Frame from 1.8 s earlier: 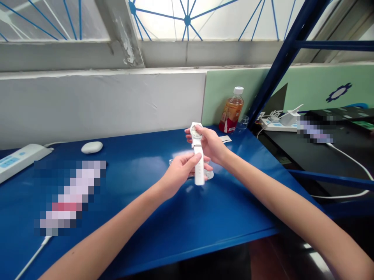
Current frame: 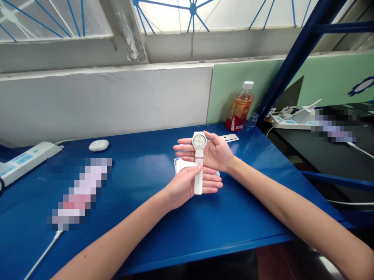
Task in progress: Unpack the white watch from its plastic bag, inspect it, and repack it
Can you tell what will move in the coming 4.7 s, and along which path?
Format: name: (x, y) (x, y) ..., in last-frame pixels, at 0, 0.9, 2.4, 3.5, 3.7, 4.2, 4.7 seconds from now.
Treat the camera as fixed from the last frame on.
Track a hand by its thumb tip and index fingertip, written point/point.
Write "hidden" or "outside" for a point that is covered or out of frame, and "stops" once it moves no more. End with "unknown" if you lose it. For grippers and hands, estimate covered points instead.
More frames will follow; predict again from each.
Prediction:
white wristwatch: (199, 156) (204, 159) (202, 155) (206, 142) (200, 147) (200, 151) (203, 154)
left hand: (206, 163)/(216, 174) (214, 168)/(221, 177) (212, 164)/(215, 170) (195, 152)/(204, 154) (204, 158)/(202, 150) (209, 162)/(208, 164) (209, 161)/(215, 171)
right hand: (202, 132)/(181, 142) (198, 145)/(184, 142) (197, 136)/(185, 138) (215, 118)/(211, 126) (207, 128)/(200, 138) (199, 137)/(187, 141) (209, 123)/(184, 141)

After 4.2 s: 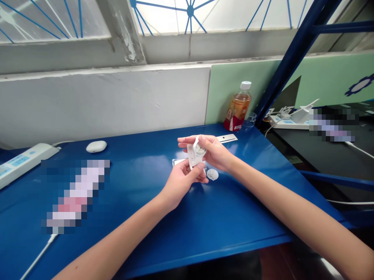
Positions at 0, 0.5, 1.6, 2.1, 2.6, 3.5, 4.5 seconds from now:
white wristwatch: (198, 152) (201, 154) (184, 141) (208, 160) (216, 155) (207, 163) (206, 163)
clear plastic bag with white card and tag: (184, 165) (184, 165) (184, 165) (184, 165) (192, 165) (196, 167) (191, 167)
left hand: (207, 162)/(206, 165) (206, 161)/(213, 172) (189, 152)/(190, 152) (201, 168)/(204, 150) (198, 176)/(195, 156) (199, 175)/(202, 160) (190, 176)/(189, 160)
right hand: (197, 137)/(184, 141) (207, 123)/(181, 142) (214, 132)/(201, 133) (210, 156)/(209, 158) (222, 150)/(220, 152) (210, 159)/(208, 154) (219, 161)/(214, 162)

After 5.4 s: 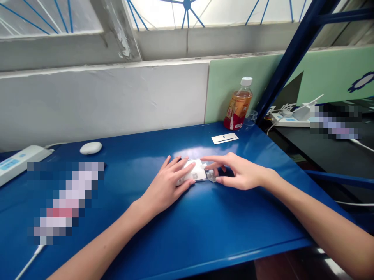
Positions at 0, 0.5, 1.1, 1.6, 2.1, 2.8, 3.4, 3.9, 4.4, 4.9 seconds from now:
white wristwatch: hidden hidden hidden hidden hidden hidden (200, 163) (205, 170) stops
clear plastic bag with white card and tag: (193, 171) (195, 170) (194, 172) (193, 172) (193, 171) (193, 170) (197, 164) (205, 177) (207, 179) (206, 180)
left hand: (192, 180)/(196, 164) (193, 185)/(196, 165) (195, 189)/(200, 166) (198, 195)/(198, 164) (199, 197)/(198, 165) (191, 181)/(197, 164) (188, 181)/(194, 156) (188, 179)/(189, 153) (199, 197)/(198, 167) (193, 182)/(198, 172)
right hand: (220, 179)/(200, 160) (216, 161)/(209, 159) (209, 178)/(199, 168) (208, 176)/(203, 168) (207, 180)/(199, 168) (212, 165)/(201, 161) (214, 160)/(208, 159) (209, 155)/(208, 158) (210, 159)/(208, 159) (208, 174)/(202, 162)

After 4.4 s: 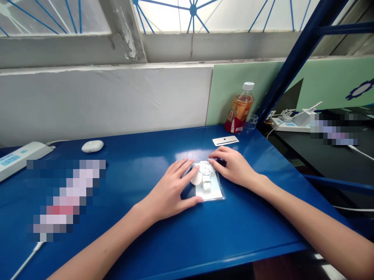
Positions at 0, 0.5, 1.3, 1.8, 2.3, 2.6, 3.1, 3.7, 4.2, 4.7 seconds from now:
white wristwatch: (206, 174) (206, 174) (205, 174) (201, 173) (199, 174) (199, 174) (199, 174) (199, 174) (197, 171) (198, 169)
clear plastic bag with white card and tag: (207, 180) (207, 181) (206, 181) (203, 179) (200, 179) (200, 180) (200, 179) (200, 179) (197, 177) (195, 172)
left hand: (200, 198)/(200, 168) (194, 183)/(199, 173) (184, 174)/(189, 166) (199, 199)/(196, 159) (198, 199)/(194, 163) (199, 201)/(195, 162) (199, 201)/(193, 160) (200, 202)/(193, 160) (191, 191)/(187, 157) (189, 188)/(184, 163)
right hand: (211, 161)/(209, 161) (209, 176)/(203, 163) (208, 176)/(203, 164) (206, 191)/(200, 159) (212, 200)/(201, 158) (212, 200)/(201, 158) (212, 199)/(202, 159) (212, 199)/(203, 157) (209, 180)/(203, 161) (211, 174)/(206, 161)

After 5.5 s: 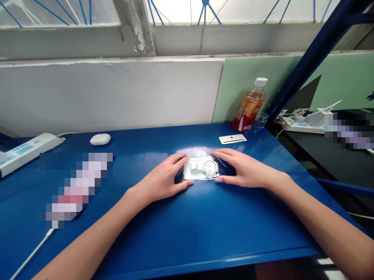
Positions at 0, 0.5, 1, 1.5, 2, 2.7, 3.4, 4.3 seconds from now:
left hand: (192, 181)/(191, 159) (193, 182)/(194, 160) (195, 184)/(195, 162) (193, 173)/(193, 162) (192, 172)/(194, 149) (196, 189)/(191, 159) (196, 189)/(189, 160) (199, 182)/(202, 162)
right hand: (218, 181)/(210, 153) (218, 181)/(208, 153) (218, 183)/(209, 155) (220, 170)/(208, 166) (218, 156)/(214, 156) (214, 185)/(209, 161) (216, 187)/(208, 160) (213, 185)/(206, 161)

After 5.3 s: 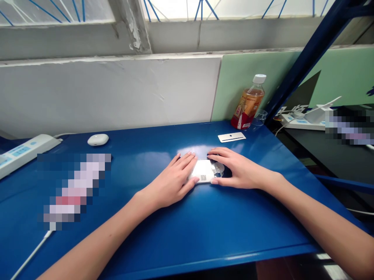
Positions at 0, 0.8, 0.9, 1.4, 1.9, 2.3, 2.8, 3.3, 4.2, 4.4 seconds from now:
left hand: (198, 180)/(200, 160) (200, 182)/(200, 161) (200, 182)/(201, 161) (201, 182)/(200, 162) (200, 182)/(200, 162) (198, 181)/(198, 160) (197, 179)/(195, 158) (198, 182)/(196, 157) (198, 180)/(194, 158) (196, 178)/(192, 157)
right hand: (213, 183)/(206, 160) (217, 170)/(206, 161) (214, 169)/(206, 161) (218, 169)/(204, 163) (220, 168)/(206, 159) (220, 165)/(208, 163) (218, 168)/(208, 155) (219, 173)/(210, 154) (213, 172)/(209, 166) (218, 166)/(213, 162)

